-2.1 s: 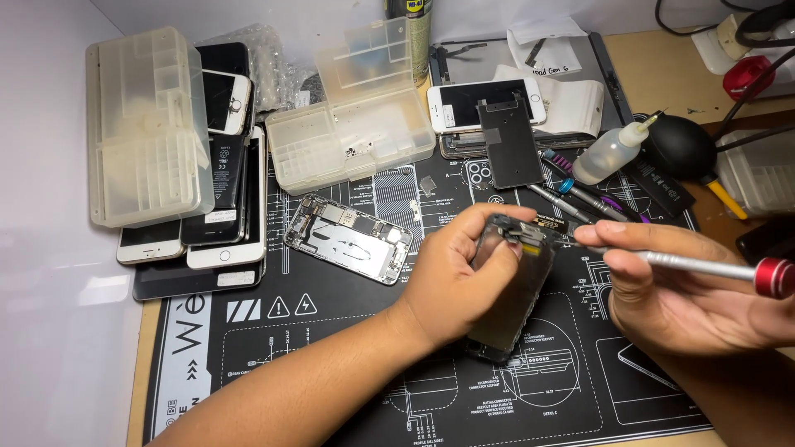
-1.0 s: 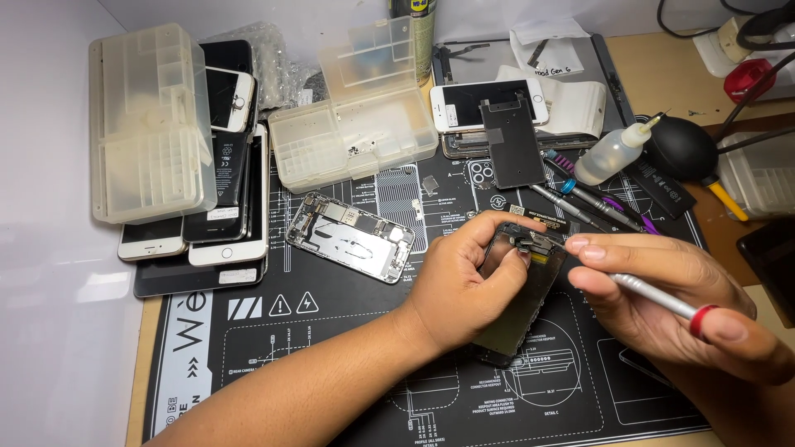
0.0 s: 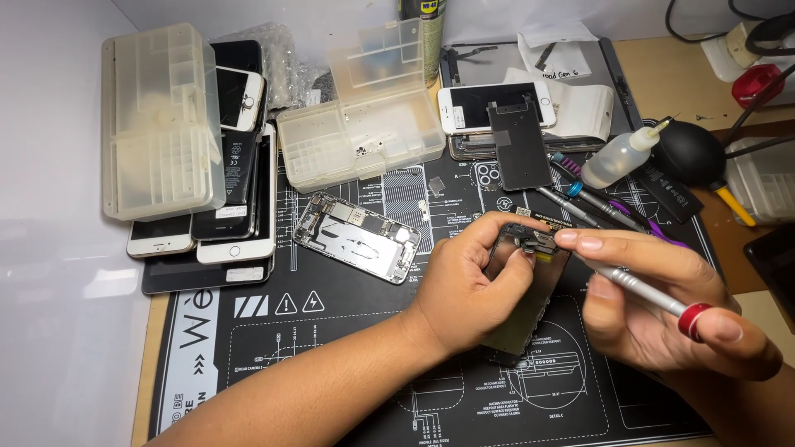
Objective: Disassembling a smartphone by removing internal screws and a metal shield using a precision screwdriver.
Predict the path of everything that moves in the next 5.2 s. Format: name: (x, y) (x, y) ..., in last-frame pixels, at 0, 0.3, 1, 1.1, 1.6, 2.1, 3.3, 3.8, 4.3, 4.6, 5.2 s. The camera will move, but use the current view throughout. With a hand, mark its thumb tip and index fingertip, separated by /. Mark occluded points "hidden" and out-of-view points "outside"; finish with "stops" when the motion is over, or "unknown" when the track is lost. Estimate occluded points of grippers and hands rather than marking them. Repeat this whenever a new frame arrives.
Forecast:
phone screen assembly: (528, 298) (529, 300) (529, 299) (527, 299) (525, 297) (464, 232) (456, 229) (457, 229) (523, 289) (541, 297) (536, 300)
silver precision screwdriver with red cap: (636, 287) (645, 290) (657, 284) (651, 280) (659, 278) (659, 258) (538, 274) (552, 265) (691, 284) (690, 294) (639, 306)
left hand: (520, 256)/(541, 235) (522, 258)/(547, 238) (521, 256)/(546, 236) (523, 254)/(544, 235) (520, 253)/(543, 235) (431, 185)/(433, 160) (419, 185)/(422, 168) (420, 186)/(421, 171) (524, 244)/(535, 228) (540, 260)/(553, 249) (535, 257)/(548, 248)
right hand: (605, 290)/(708, 316) (617, 292)/(726, 325) (617, 279)/(767, 312) (595, 270)/(745, 303) (607, 278)/(742, 301) (598, 246)/(779, 275) (511, 270)/(498, 257) (524, 268)/(505, 247) (623, 255)/(662, 240) (609, 271)/(618, 267) (580, 286)/(724, 354)

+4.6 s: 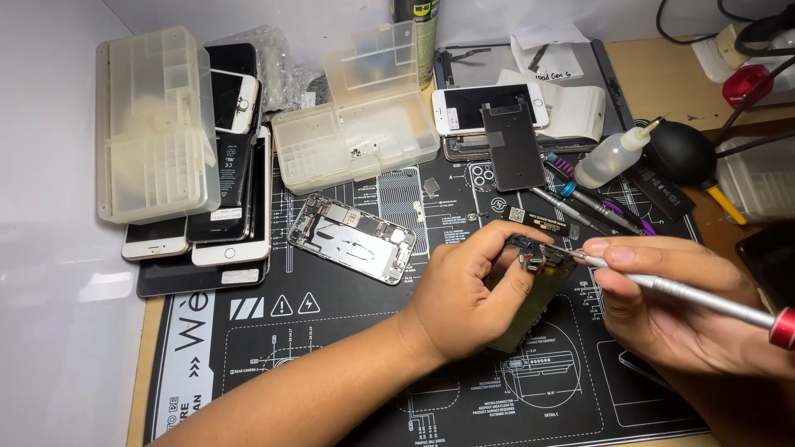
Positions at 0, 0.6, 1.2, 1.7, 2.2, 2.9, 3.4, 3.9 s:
phone screen assembly: (534, 296) (530, 298) (528, 301) (528, 296) (532, 300) (528, 299) (474, 238) (439, 211)
silver precision screwdriver with red cap: (681, 291) (629, 302) (627, 295) (637, 283) (649, 277) (649, 268) (690, 274) (547, 227)
left hand: (533, 259)/(546, 248) (528, 256)/(541, 247) (523, 262)/(539, 248) (518, 259)/(539, 242) (525, 263)/(546, 248) (525, 262)/(543, 245) (453, 180)/(460, 166) (396, 157)/(409, 149)
right hand: (601, 270)/(610, 265) (572, 284)/(709, 348) (624, 301)/(591, 255) (588, 279)/(627, 224) (608, 279)/(740, 287) (596, 265)/(751, 271) (620, 266)/(629, 237) (507, 241)/(518, 229)

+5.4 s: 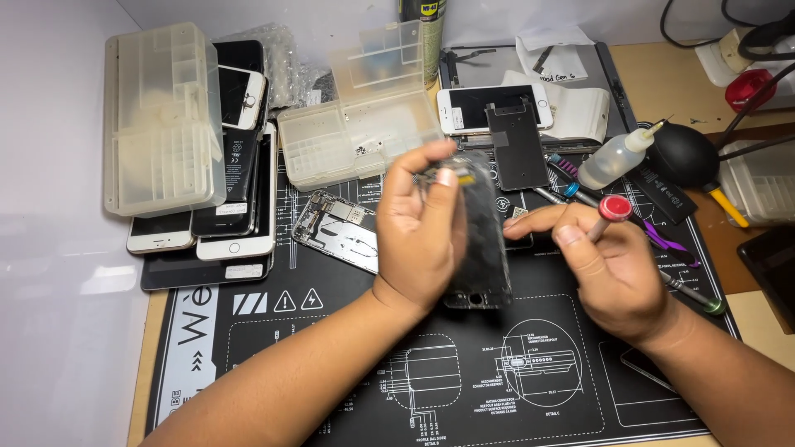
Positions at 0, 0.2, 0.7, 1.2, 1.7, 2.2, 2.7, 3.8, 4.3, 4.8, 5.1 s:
phone screen assembly: (477, 233) (502, 257) (519, 266) (520, 270) (518, 269) (523, 287) (524, 303) (517, 303) (516, 304) (515, 296) (497, 264)
silver precision screwdriver with red cap: (599, 228) (604, 234) (633, 247) (637, 251) (632, 249) (629, 239) (612, 249) (591, 237) (588, 236) (607, 229) (616, 200)
left hand: (449, 177)/(449, 150) (494, 212)/(502, 189) (509, 213)/(513, 195) (514, 219)/(519, 202) (504, 208)/(507, 193) (521, 225)/(529, 216) (533, 243)/(542, 232) (528, 234)/(534, 222) (524, 229)/(532, 220) (515, 214)/(522, 207) (479, 173)/(488, 174)
right hand: (565, 228)/(519, 235) (532, 263)/(590, 270) (550, 247)/(612, 275) (552, 251)/(616, 280) (550, 248)/(609, 278) (550, 245)/(604, 274) (556, 254)/(564, 230) (543, 247)/(553, 232) (542, 246)/(551, 228) (568, 223)/(569, 217) (568, 202)/(567, 196)

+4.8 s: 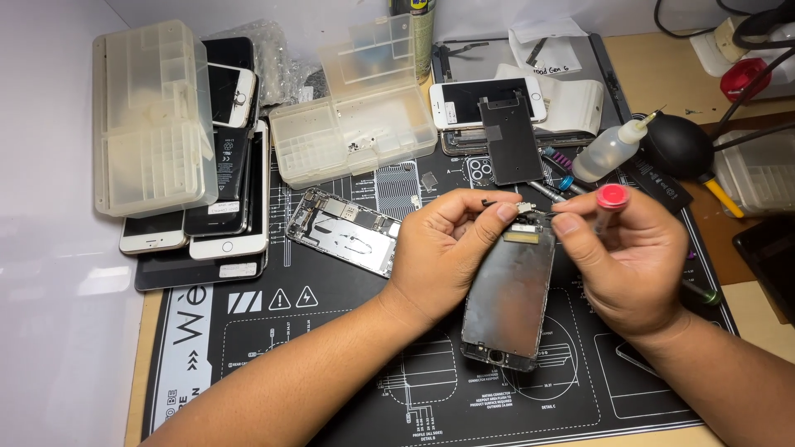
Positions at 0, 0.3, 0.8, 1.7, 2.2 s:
phone screen assembly: (509, 292) (491, 260) (448, 214) (522, 274) (543, 264)
silver precision screwdriver with red cap: (601, 223) (610, 193) (523, 253) (569, 230) (581, 214)
left hand: (508, 209)/(515, 202) (472, 168)/(481, 170) (396, 135)/(418, 138) (492, 194)/(497, 195) (508, 215)/(506, 190)
right hand: (562, 217)/(563, 212) (562, 196)/(561, 191) (493, 268)/(489, 264) (536, 239)/(558, 262) (551, 221)/(556, 246)

